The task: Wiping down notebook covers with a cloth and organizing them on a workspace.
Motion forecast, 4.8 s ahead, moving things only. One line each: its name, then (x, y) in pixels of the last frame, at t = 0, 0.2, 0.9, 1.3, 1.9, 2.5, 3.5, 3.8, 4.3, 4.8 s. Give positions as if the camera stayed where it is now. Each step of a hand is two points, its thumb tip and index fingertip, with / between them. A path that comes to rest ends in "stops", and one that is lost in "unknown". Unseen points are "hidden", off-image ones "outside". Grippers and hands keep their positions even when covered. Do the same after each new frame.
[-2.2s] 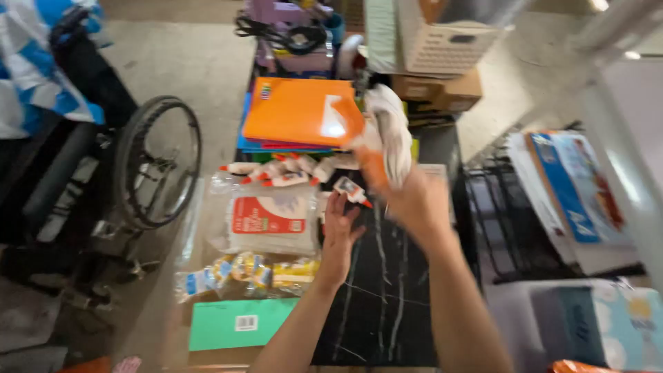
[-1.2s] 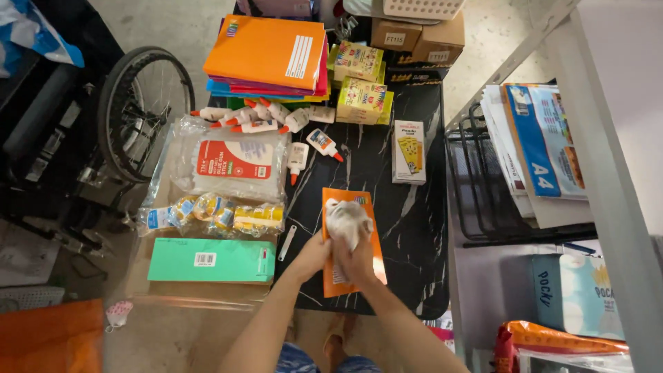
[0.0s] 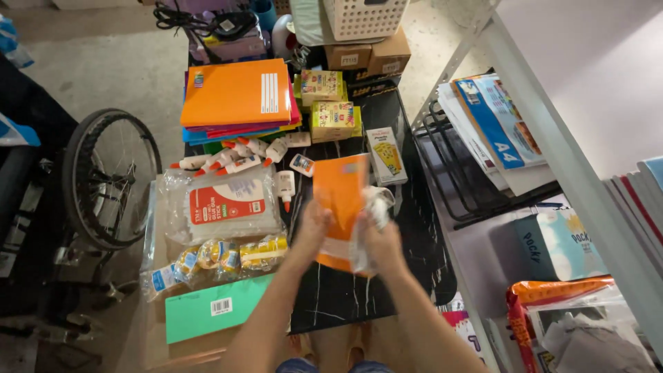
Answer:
white striped cloth: (373, 218) (364, 204) (363, 179) (356, 210) (384, 233) (417, 220) (520, 211) (589, 151) (607, 147) (436, 109)
orange notebook: (340, 212) (334, 229) (330, 224) (347, 231) (358, 217) (376, 224) (525, 100) (608, 54) (589, 78) (584, 89)
left hand: (329, 211)/(310, 189) (324, 213)/(356, 218) (335, 210)/(357, 206) (344, 227)/(357, 220) (354, 220)/(334, 203) (355, 251)/(359, 228) (479, 131)/(484, 116) (574, 63)/(573, 57) (576, 74)/(553, 44) (366, 110)/(362, 101)
right hand: (363, 218)/(357, 224) (341, 219)/(336, 218) (335, 196)/(336, 189) (327, 234)/(331, 228) (376, 228)/(373, 221) (404, 205)/(407, 208) (544, 191)/(547, 182) (642, 125)/(638, 118) (659, 132)/(653, 124) (427, 97)/(424, 97)

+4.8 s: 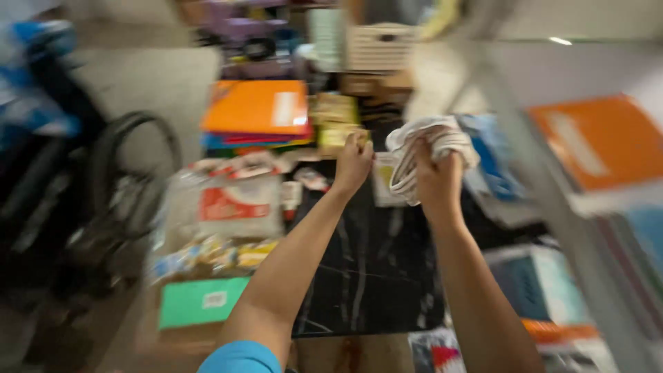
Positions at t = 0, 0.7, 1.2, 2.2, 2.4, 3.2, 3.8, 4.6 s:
white striped cloth: (427, 150) (297, 125) (293, 130) (288, 102) (285, 107) (350, 226) (375, 259) (346, 227)
orange notebook: (257, 107) (257, 107) (256, 112) (267, 125) (257, 128) (307, 211) (335, 241) (334, 245)
stack of orange and purple notebooks: (258, 114) (258, 114) (256, 117) (266, 129) (257, 133) (303, 209) (335, 237) (335, 243)
left hand: (369, 142)/(366, 134) (263, 155)/(261, 153) (253, 130)/(252, 132) (253, 132)/(251, 134) (245, 138)/(247, 139) (281, 211)/(291, 206) (327, 244)/(299, 219) (320, 246)/(300, 226)
right hand: (419, 138)/(417, 137) (289, 139)/(287, 131) (283, 153)/(278, 131) (263, 96)/(281, 97) (259, 98)/(274, 105) (334, 219)/(336, 204) (364, 249)/(375, 248) (324, 240)/(331, 222)

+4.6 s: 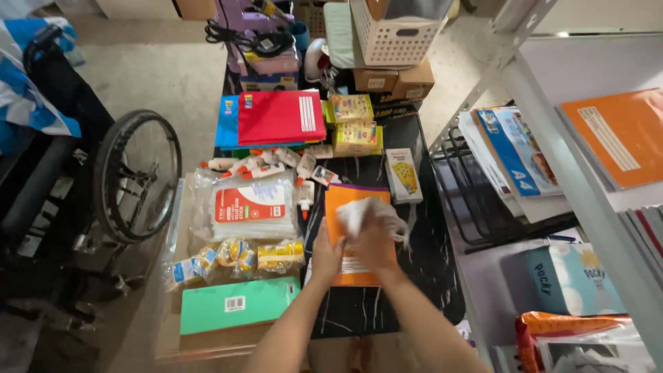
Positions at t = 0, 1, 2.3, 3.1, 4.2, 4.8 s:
white striped cloth: (371, 218) (351, 211) (357, 211) (379, 221) (366, 259) (368, 232)
left hand: (343, 238)/(322, 218) (339, 238)/(330, 226) (341, 241)/(323, 220) (337, 233)/(327, 216) (330, 231)/(320, 215) (340, 231)/(356, 228)
right hand: (349, 231)/(355, 213) (335, 226)/(349, 199) (338, 224)/(345, 205) (358, 235)/(369, 213) (339, 279)/(341, 256) (345, 249)/(345, 230)

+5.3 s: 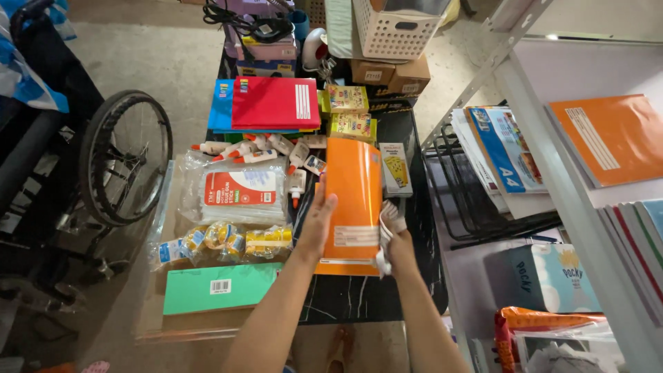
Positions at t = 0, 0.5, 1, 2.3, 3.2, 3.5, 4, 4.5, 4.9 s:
white striped cloth: (388, 230) (356, 244) (379, 212) (360, 224) (390, 262) (416, 239) (358, 206) (420, 208) (392, 235)
orange notebook: (352, 202) (364, 213) (358, 225) (361, 228) (362, 229) (375, 248) (378, 251) (362, 230) (369, 188)
left hand: (334, 196)/(329, 175) (333, 201)/(347, 193) (336, 225)/(333, 208) (334, 226)/(332, 208) (337, 228)/(336, 210) (350, 237)/(352, 220) (353, 229)/(356, 214) (323, 223)/(339, 228) (336, 213)/(342, 205)
right hand: (388, 217)/(382, 215) (348, 254)/(352, 245) (355, 221)/(364, 203) (335, 234)/(341, 221) (382, 249)/(389, 242) (416, 221)/(416, 222) (400, 194)/(398, 196) (421, 185)/(419, 186) (404, 213)/(403, 208)

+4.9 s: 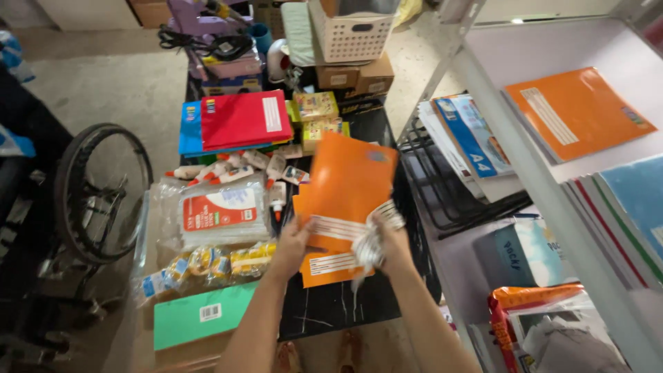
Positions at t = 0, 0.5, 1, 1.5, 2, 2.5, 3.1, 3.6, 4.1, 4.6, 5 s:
white striped cloth: (375, 236) (470, 203) (536, 149) (550, 135) (345, 220) (350, 202) (319, 225) (316, 199) (359, 199) (346, 194) (324, 231)
orange notebook: (348, 192) (463, 116) (559, 91) (555, 109) stops
left hand: (315, 223)/(321, 214) (396, 146)/(396, 133) (502, 70)/(507, 62) (474, 79)/(469, 60) (314, 241)/(294, 223) (317, 241)/(298, 224) (313, 241)/(303, 225) (307, 244)/(299, 226) stops
right hand: (383, 213)/(381, 208) (482, 179)/(487, 165) (558, 118)/(566, 115) (532, 127)/(547, 120) (332, 246)/(324, 224) (329, 221)/(331, 203) (311, 248)/(298, 230) (304, 221)/(304, 204) (344, 211)/(348, 196) (324, 207)/(327, 202) (311, 261)/(306, 241)

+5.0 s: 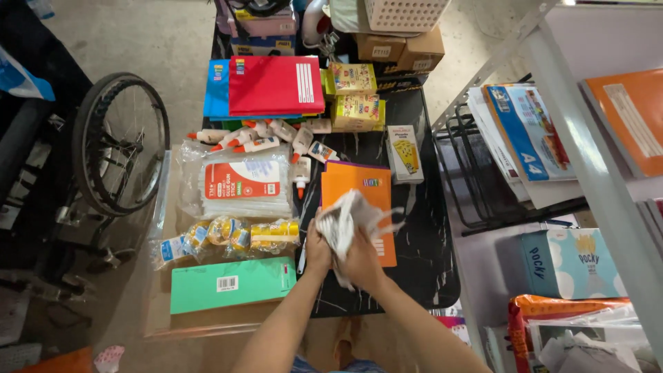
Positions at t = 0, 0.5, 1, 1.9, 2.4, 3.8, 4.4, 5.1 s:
white striped cloth: (350, 222) (366, 239) (352, 173) (416, 251) (372, 247) (347, 209) (360, 187) (382, 187)
orange notebook: (357, 214) (357, 214) (357, 214) (371, 209) (360, 211) (360, 220) stops
left hand: (327, 226)/(325, 210) (329, 227)/(323, 211) (332, 229)/(322, 211) (346, 230)/(339, 210) (343, 211)/(358, 204) (336, 219)/(341, 208) (337, 217)/(340, 208) (338, 214)/(344, 209)
right hand: (333, 251)/(331, 229) (347, 270)/(342, 250) (335, 189)/(332, 174) (412, 238)/(411, 241) (360, 267)/(358, 253) (338, 224)/(336, 212) (338, 210)/(340, 189) (362, 192)/(368, 186)

